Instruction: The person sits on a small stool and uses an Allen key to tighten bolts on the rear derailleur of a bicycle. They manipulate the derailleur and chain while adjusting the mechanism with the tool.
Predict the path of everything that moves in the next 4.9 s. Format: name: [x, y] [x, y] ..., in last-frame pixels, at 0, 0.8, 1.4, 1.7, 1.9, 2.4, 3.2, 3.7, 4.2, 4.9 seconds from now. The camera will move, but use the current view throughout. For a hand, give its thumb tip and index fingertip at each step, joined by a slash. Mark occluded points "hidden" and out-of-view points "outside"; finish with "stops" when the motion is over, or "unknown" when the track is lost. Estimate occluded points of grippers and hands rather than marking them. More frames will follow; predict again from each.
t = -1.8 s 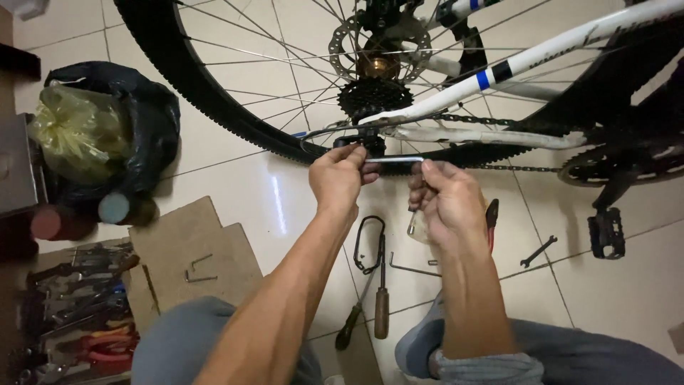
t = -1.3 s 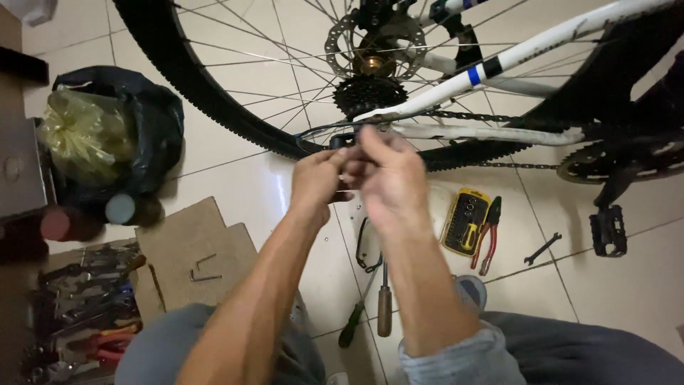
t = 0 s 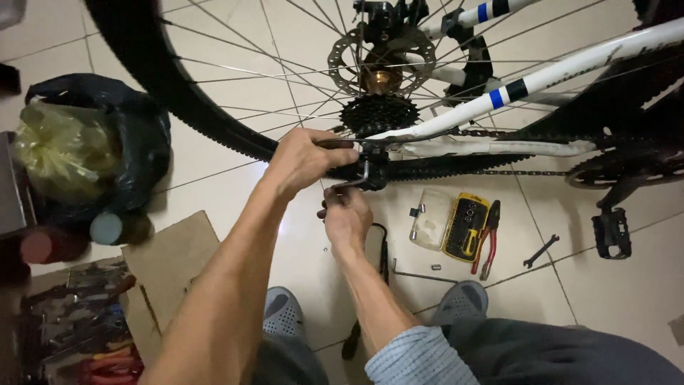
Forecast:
silver double-bent Allen key: [351, 183] [354, 179] [346, 182] [344, 188] [345, 189] [360, 190] [378, 185] [392, 182] [395, 176] [395, 167]
left hand: [363, 157]/[351, 143] [355, 154]/[358, 145] [346, 159]/[360, 144] [348, 158]/[361, 142] [341, 165]/[353, 145] [325, 180]/[308, 174] [361, 173]/[371, 186] [375, 169]/[376, 175] [373, 167]/[372, 173] [370, 164]/[374, 170]
right hand: [330, 191]/[330, 191] [354, 176]/[363, 180] [365, 173]/[355, 183] [374, 172]/[366, 181] [372, 172]/[362, 183] [371, 175]/[366, 180] [373, 173]/[361, 180] [412, 164]/[376, 189] [413, 178]/[405, 190] [420, 164]/[396, 168]

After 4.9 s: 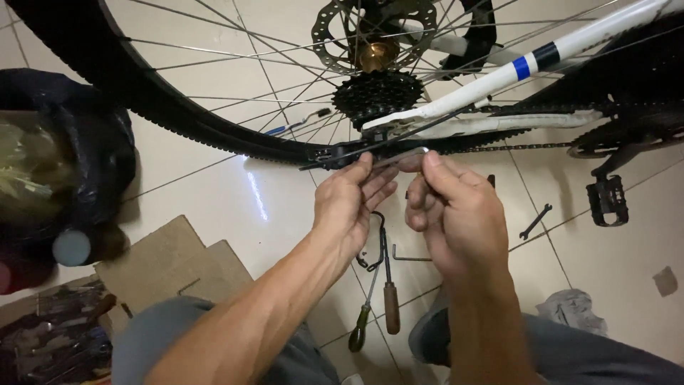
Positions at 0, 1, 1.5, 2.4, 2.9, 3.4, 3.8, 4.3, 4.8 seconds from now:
silver double-bent Allen key: [398, 157] [339, 167] [335, 165] [404, 169] [394, 168] stops
left hand: [368, 155]/[369, 160] [330, 164]/[344, 180] [344, 179]/[349, 188] [367, 169]/[368, 169] [373, 165]/[369, 163] [373, 161]/[371, 161] [370, 163]/[366, 160] [376, 181]/[338, 129] [381, 175]/[359, 133]
right hand: [430, 154]/[402, 160] [301, 183]/[321, 187] [291, 193]/[313, 175] [395, 166]/[407, 165] [395, 163]/[402, 172] [393, 167]/[398, 175] [413, 169]/[410, 171] [416, 175]/[415, 177] [415, 176]/[413, 179]

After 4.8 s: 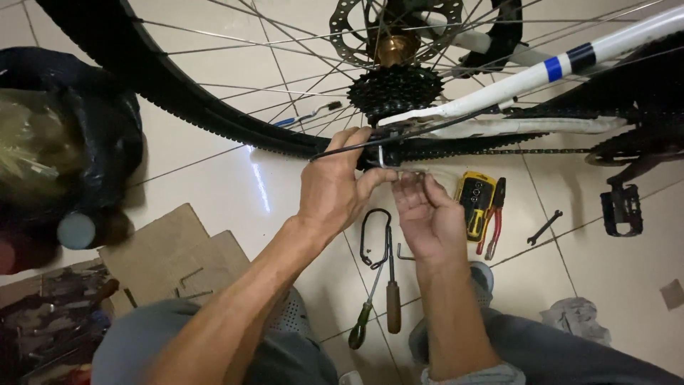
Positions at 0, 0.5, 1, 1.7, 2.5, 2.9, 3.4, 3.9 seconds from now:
silver double-bent Allen key: [404, 169] [421, 166] [392, 158] [346, 173] [352, 171] [364, 174] [382, 171] [377, 164]
left hand: [394, 174]/[374, 129] [392, 168]/[374, 129] [365, 170]/[369, 130] [370, 180]/[336, 135] [363, 150]/[344, 132] [372, 143]/[368, 129] [377, 147]/[373, 130] [379, 140]/[379, 124]
right hand: [428, 176]/[425, 179] [468, 183]/[454, 177] [399, 165]/[392, 152] [300, 180]/[300, 169] [322, 182]/[329, 181] [352, 187]/[354, 183] [373, 169]/[382, 169] [378, 162]/[373, 168]

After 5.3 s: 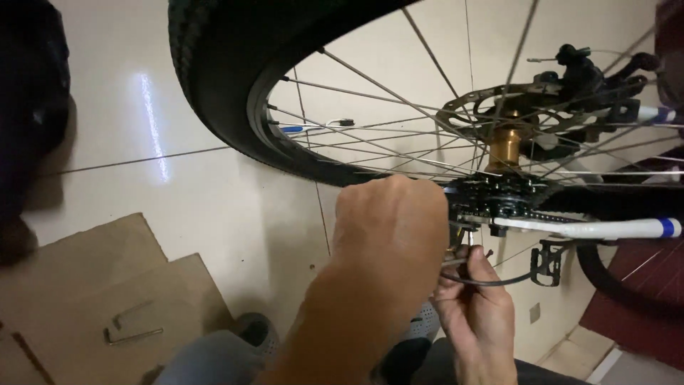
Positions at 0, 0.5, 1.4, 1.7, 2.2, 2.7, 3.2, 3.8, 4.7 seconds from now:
silver double-bent Allen key: [457, 260] [486, 280] [471, 280] [442, 262] [455, 252] [465, 262] [480, 253] [472, 255] [460, 262]
black rear derailleur: [453, 233] [456, 228] [463, 229] [474, 226] [465, 233] [461, 234] [470, 239] stops
left hand: [410, 242]/[420, 251] [423, 244]/[429, 250] [420, 239]/[442, 237] [463, 209]/[456, 243] [416, 235]/[439, 237] [416, 232]/[449, 223] [451, 238]/[462, 236] [473, 265]/[468, 223] [461, 231]/[471, 232]
right hand: [474, 253]/[472, 252] [473, 244]/[472, 256] [475, 271]/[458, 252] [443, 258]/[441, 252] [450, 250]/[449, 238] [477, 263]/[475, 262] [469, 257]/[477, 258] [459, 259]/[480, 248] [453, 276]/[449, 260]

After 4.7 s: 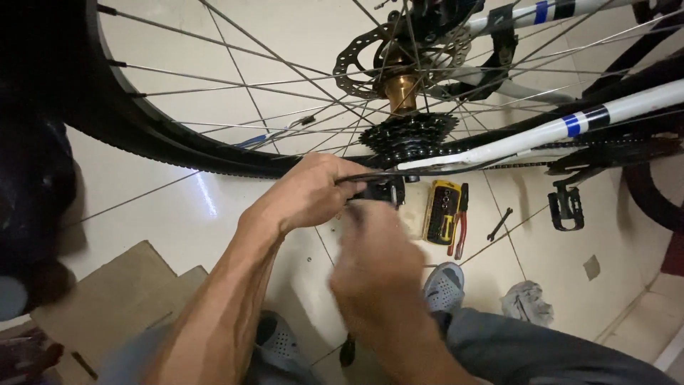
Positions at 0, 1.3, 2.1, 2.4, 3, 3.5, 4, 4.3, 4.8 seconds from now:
silver double-bent Allen key: [361, 210] [368, 209] [366, 216] [365, 217] [363, 219] [385, 223] [393, 222] [408, 218] [374, 219]
left hand: [363, 181]/[384, 182] [365, 191]/[385, 177] [368, 196]/[388, 185] [364, 185]/[380, 171] [363, 188]/[379, 180] [364, 186]/[376, 187] [366, 185]/[376, 187] [367, 185]/[379, 183] [361, 185]/[375, 186]
right hand: [352, 223]/[354, 211] [347, 211]/[342, 212] [343, 219]/[339, 217] [343, 219]/[340, 218] [350, 216]/[341, 217] [390, 215]/[375, 210] [395, 220]/[378, 216] [415, 215]/[395, 208] [361, 218]/[354, 212]

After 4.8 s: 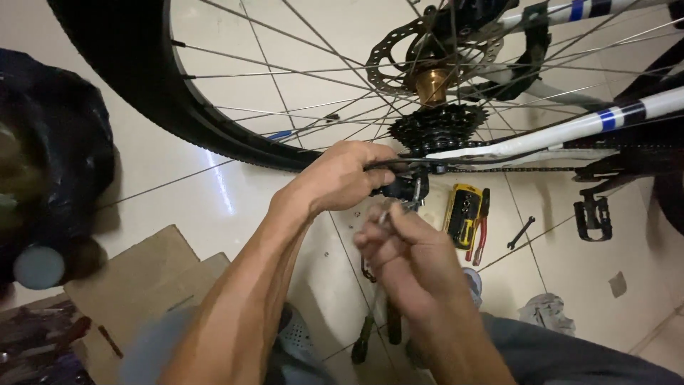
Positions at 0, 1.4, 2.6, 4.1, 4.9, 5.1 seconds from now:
silver double-bent Allen key: [400, 209] [430, 215] [437, 202] [443, 190] [386, 222] [419, 222]
left hand: [388, 175]/[401, 178] [382, 219]/[376, 192] [417, 204]/[395, 167] [396, 173]/[400, 183] [394, 171]/[397, 172] [395, 171]/[398, 173]
right hand: [386, 207]/[380, 201] [451, 230]/[443, 226] [445, 191]/[447, 197] [438, 205]/[428, 210] [356, 238]/[366, 213] [425, 244]/[422, 223]

